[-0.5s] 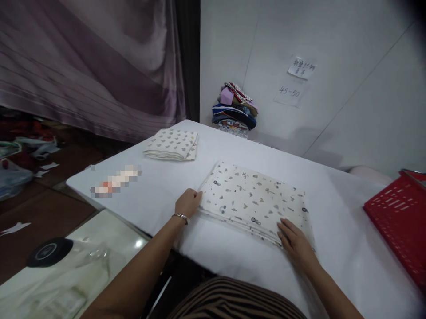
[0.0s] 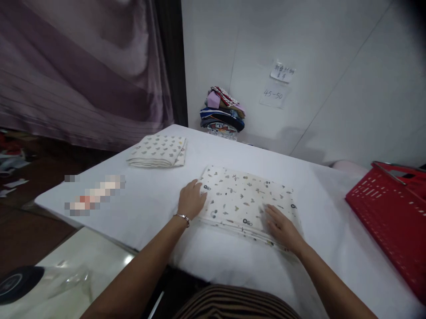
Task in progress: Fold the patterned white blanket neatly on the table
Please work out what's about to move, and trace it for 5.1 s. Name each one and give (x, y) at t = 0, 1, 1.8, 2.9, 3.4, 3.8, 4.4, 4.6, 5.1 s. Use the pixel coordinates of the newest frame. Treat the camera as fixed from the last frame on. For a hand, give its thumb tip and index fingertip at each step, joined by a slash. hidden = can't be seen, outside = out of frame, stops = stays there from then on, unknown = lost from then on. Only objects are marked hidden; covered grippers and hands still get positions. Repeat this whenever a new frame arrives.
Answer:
left hand: (204, 193)/(202, 184) (222, 176)/(216, 168) unknown
right hand: (268, 220)/(263, 210) (268, 189)/(273, 182) (242, 183)/(244, 177) (263, 225)/(264, 211) (253, 227)/(255, 210) (237, 243)/(238, 220) (245, 246)/(245, 224) (281, 257)/(282, 236) (282, 226)/(284, 209)

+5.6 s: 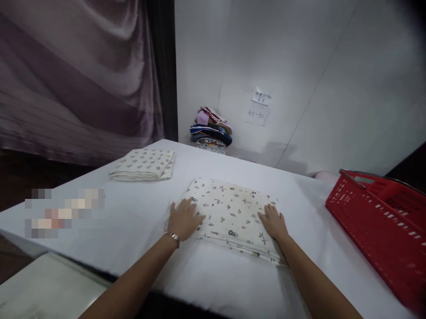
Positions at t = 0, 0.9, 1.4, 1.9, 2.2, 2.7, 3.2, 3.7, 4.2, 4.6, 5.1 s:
left hand: (203, 216)/(197, 206) (217, 190)/(209, 182) (216, 189)/(209, 181) unknown
right hand: (261, 214)/(265, 207) (247, 200)/(251, 194) (228, 195)/(233, 187) (221, 192)/(226, 186) (229, 196)/(233, 189) (258, 199)/(263, 193) (265, 211)/(269, 205) (262, 216)/(266, 206) (258, 227)/(258, 217) (252, 238)/(252, 224) (225, 257)/(224, 233)

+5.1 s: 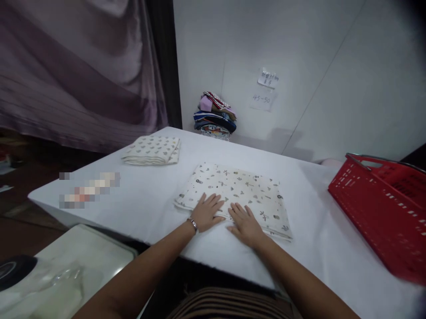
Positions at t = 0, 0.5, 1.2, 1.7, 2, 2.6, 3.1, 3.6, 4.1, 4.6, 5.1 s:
white patterned blanket: (237, 196) (239, 197) (239, 198) (235, 193) (232, 192) (231, 191) (229, 191) (230, 194) stops
left hand: (224, 219)/(225, 202) (191, 194)/(188, 187) (207, 193)/(201, 184) (213, 196)/(209, 186) (213, 199)/(210, 188) (210, 190)/(205, 181) (205, 190)/(201, 181) (230, 176)/(227, 168) (228, 176)/(226, 169) (218, 171)/(212, 164) (218, 172)/(213, 164)
right hand: (228, 229)/(227, 210) (219, 234)/(217, 213) (216, 227)/(216, 208) (205, 230)/(207, 206) (241, 228)/(241, 211) (263, 209)/(267, 196) (262, 189)/(268, 184) (238, 178)/(243, 170) (229, 175)/(233, 169) (225, 176)/(229, 169) (254, 180)/(259, 175)

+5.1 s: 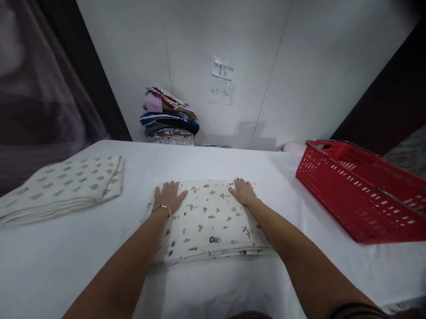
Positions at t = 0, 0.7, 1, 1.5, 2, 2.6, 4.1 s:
left hand: (186, 192)/(178, 182) (183, 194)/(175, 185) (175, 220)/(173, 206) (173, 237)/(172, 220) (181, 260)/(183, 243) (191, 259)/(194, 250) (117, 268)/(123, 251)
right hand: (230, 189)/(234, 180) (236, 202)/(240, 190) (243, 214)/(245, 201) (244, 230)/(242, 214) (240, 252)/(232, 239) (228, 251)/(223, 248) (228, 260)/(222, 254)

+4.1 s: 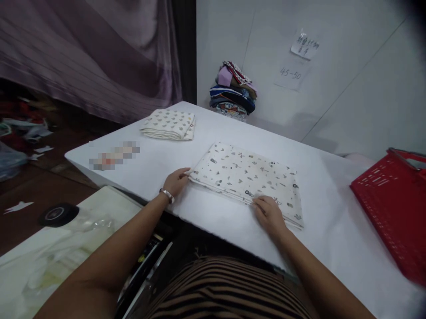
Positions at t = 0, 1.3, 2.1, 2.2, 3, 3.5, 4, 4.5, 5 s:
left hand: (188, 176)/(190, 170) (192, 177)/(190, 179) (192, 175)/(192, 175) (189, 174)/(191, 175) (197, 179)/(192, 180) (195, 178)/(190, 182) (191, 180)/(191, 178) stops
right hand: (255, 206)/(251, 201) (195, 180)/(196, 181) (193, 183)/(195, 181) (196, 178)/(197, 180) (199, 175)/(199, 177) (199, 177)/(198, 177) (197, 181)/(197, 181) stops

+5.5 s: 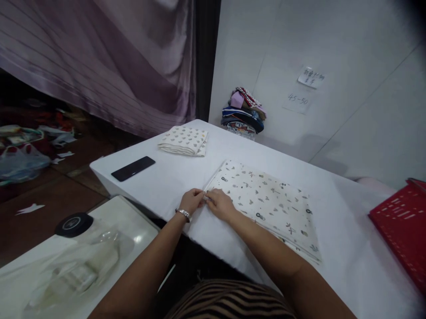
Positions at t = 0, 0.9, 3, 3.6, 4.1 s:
left hand: (204, 193)/(204, 195) (209, 192)/(204, 194) (211, 182)/(207, 184) stops
right hand: (208, 201)/(205, 199) (236, 225)/(234, 208) (279, 206)/(283, 198) (259, 183)/(263, 177) (252, 178)/(256, 174)

